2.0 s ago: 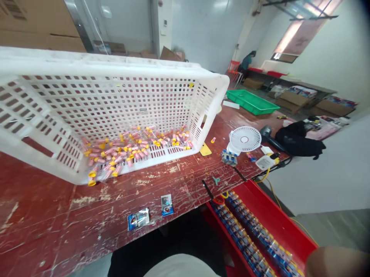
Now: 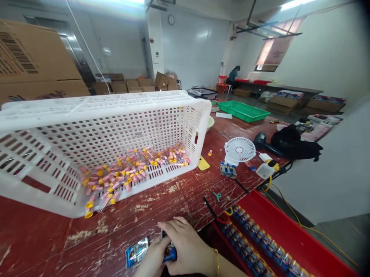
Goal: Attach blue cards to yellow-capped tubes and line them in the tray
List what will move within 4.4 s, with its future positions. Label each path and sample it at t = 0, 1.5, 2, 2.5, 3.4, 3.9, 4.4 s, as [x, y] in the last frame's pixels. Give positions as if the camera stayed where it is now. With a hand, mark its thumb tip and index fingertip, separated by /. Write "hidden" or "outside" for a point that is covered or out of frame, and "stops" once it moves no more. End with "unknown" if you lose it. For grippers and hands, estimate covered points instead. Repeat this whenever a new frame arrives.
stack of blue cards: [168, 248] hidden hidden hidden [142, 258] [144, 262] [134, 254]
left hand: [176, 234]/[171, 244] outside outside outside [129, 242]/[148, 224] [140, 242]/[163, 226] [128, 266]/[139, 236]

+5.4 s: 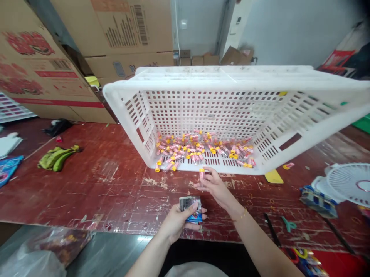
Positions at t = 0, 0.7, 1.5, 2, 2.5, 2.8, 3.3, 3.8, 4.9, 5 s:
stack of blue cards: [191, 209] [204, 206] [204, 206] [212, 203] [218, 208] [223, 210] [228, 211] [254, 232] [242, 224] [237, 221]
yellow-capped pink tube: [202, 177] [221, 191] [217, 195] [226, 206] [234, 213] [239, 214] [244, 220] outside hidden hidden
blue card sleeve: hidden [213, 208] [213, 211] [223, 214] [231, 219] [237, 221] [243, 226] outside hidden hidden
left hand: [199, 205]/[201, 207] [220, 210]/[213, 210] [218, 206]/[216, 204] [226, 207]/[225, 204] [235, 215]/[231, 213] [239, 215]/[236, 214] [243, 216]/[239, 213] [273, 246]/[259, 237] [259, 230]/[252, 228] [252, 223]/[245, 224]
right hand: [201, 176]/[203, 169] [222, 196]/[224, 190] [219, 196]/[221, 194] [216, 222]/[225, 198] [240, 213]/[240, 207] [232, 234]/[244, 207] [249, 212]/[245, 211] outside [343, 259]/[346, 261] [342, 265]/[347, 267]

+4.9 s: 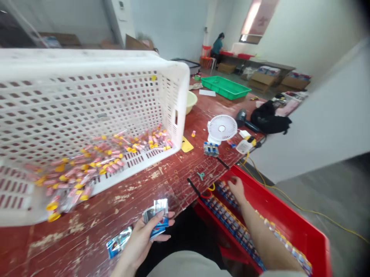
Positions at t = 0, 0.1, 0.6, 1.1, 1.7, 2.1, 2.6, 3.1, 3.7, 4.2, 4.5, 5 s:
stack of blue cards: [157, 216] [152, 217] [125, 219] [130, 217] [132, 217] [135, 215] [136, 214] [141, 212] [161, 220] [155, 215] [151, 216] [151, 215]
yellow-capped pink tube: hidden hidden hidden [143, 185] [145, 187] [144, 202] [154, 203] [159, 201] [232, 195] hidden hidden hidden
blue card sleeve: hidden hidden hidden [144, 208] [145, 209] [144, 217] [151, 211] [157, 208] [233, 198] hidden hidden hidden
left hand: [167, 212]/[168, 211] [161, 211]/[164, 212] [135, 211]/[140, 213] [145, 215]/[144, 212] [147, 214]/[146, 212] [145, 205]/[152, 202] [149, 208]/[153, 206] [156, 207]/[159, 204] [168, 216]/[172, 211] [164, 210]/[165, 211] [160, 209]/[163, 209] [160, 209]/[163, 209]
right hand: [230, 180]/[231, 179] [228, 185]/[230, 184] [156, 157]/[154, 156] [147, 185]/[149, 181] [150, 189]/[152, 186] [142, 219]/[145, 196] [147, 221]/[153, 195] [153, 221]/[159, 195] [231, 186]/[233, 189] [227, 188]/[233, 183] [225, 200]/[233, 187] [224, 194]/[229, 181]

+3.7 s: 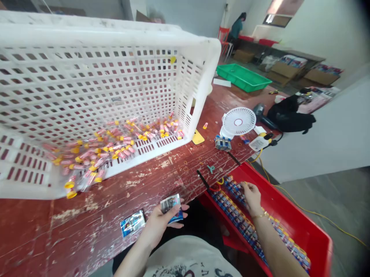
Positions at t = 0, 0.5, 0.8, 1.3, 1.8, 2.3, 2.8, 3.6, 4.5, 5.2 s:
stack of blue cards: [172, 208] [166, 203] [162, 203] [163, 202] [165, 205] [151, 204] [149, 203] [148, 205] [148, 203] [164, 204]
yellow-capped pink tube: hidden hidden hidden hidden hidden hidden [172, 166] [160, 185] [165, 194] [237, 189]
blue card sleeve: hidden hidden hidden hidden hidden hidden hidden [157, 205] [164, 203] [235, 190]
left hand: [180, 205]/[182, 200] [175, 199]/[176, 199] [172, 198]/[173, 198] [172, 197]/[173, 197] [173, 199]/[175, 196] [158, 198]/[163, 196] [160, 200]/[160, 196] [154, 196]/[163, 194] [162, 196]/[164, 194] [174, 202]/[174, 197]
right hand: [240, 180]/[242, 184] [234, 182]/[240, 178] [230, 193]/[240, 182] [230, 188]/[236, 176] [227, 185]/[233, 175] [174, 141]/[174, 135] [178, 160]/[179, 154] [164, 175]/[164, 175] [163, 212]/[163, 188] [231, 190]/[240, 185]

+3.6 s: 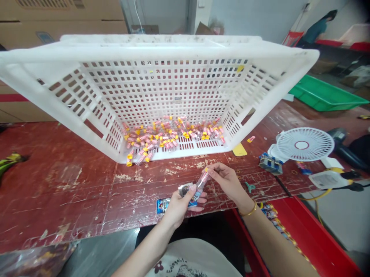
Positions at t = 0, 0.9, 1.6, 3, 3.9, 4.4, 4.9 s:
stack of blue cards: [188, 192] [190, 190] [201, 198] [189, 186] [189, 188] [189, 187] [192, 190]
yellow-capped pink tube: [203, 178] [206, 189] [277, 219] hidden hidden hidden hidden
yellow-capped pink tube: hidden hidden hidden [210, 167] [207, 172] [208, 173] [207, 177]
blue card sleeve: [196, 195] [204, 196] [275, 221] hidden hidden hidden hidden
left hand: [196, 186]/[201, 188] [205, 189]/[203, 188] [213, 199]/[209, 196] [201, 188]/[198, 187] [203, 189]/[201, 188] [204, 192]/[200, 187] [206, 193]/[205, 191]
right hand: [209, 171]/[208, 171] [201, 204]/[206, 183] [268, 218]/[283, 217] [211, 171]/[215, 164] [210, 178]/[211, 169] [210, 179]/[210, 172] [209, 176]/[214, 172]

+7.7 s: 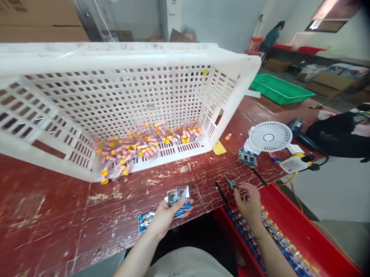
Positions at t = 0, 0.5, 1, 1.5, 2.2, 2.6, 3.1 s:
stack of blue cards: [178, 199] [161, 203] [167, 198] [166, 198] [166, 198] [169, 194] [170, 195]
yellow-capped pink tube: hidden hidden [187, 168] [178, 180] [175, 190] [182, 194] [183, 196]
blue card sleeve: hidden hidden hidden [174, 198] [174, 203] [180, 202] [181, 204]
left hand: [187, 199]/[188, 198] [168, 197]/[172, 198] [177, 196]/[177, 195] [179, 199]/[178, 196] [177, 194]/[181, 192] [181, 193]/[183, 190] [182, 196]/[184, 193]
right hand: [238, 192]/[241, 188] [185, 142]/[185, 138] [189, 169]/[190, 159] [177, 186]/[183, 176] [176, 193]/[180, 186] [175, 210]/[181, 186] [177, 211]/[182, 187]

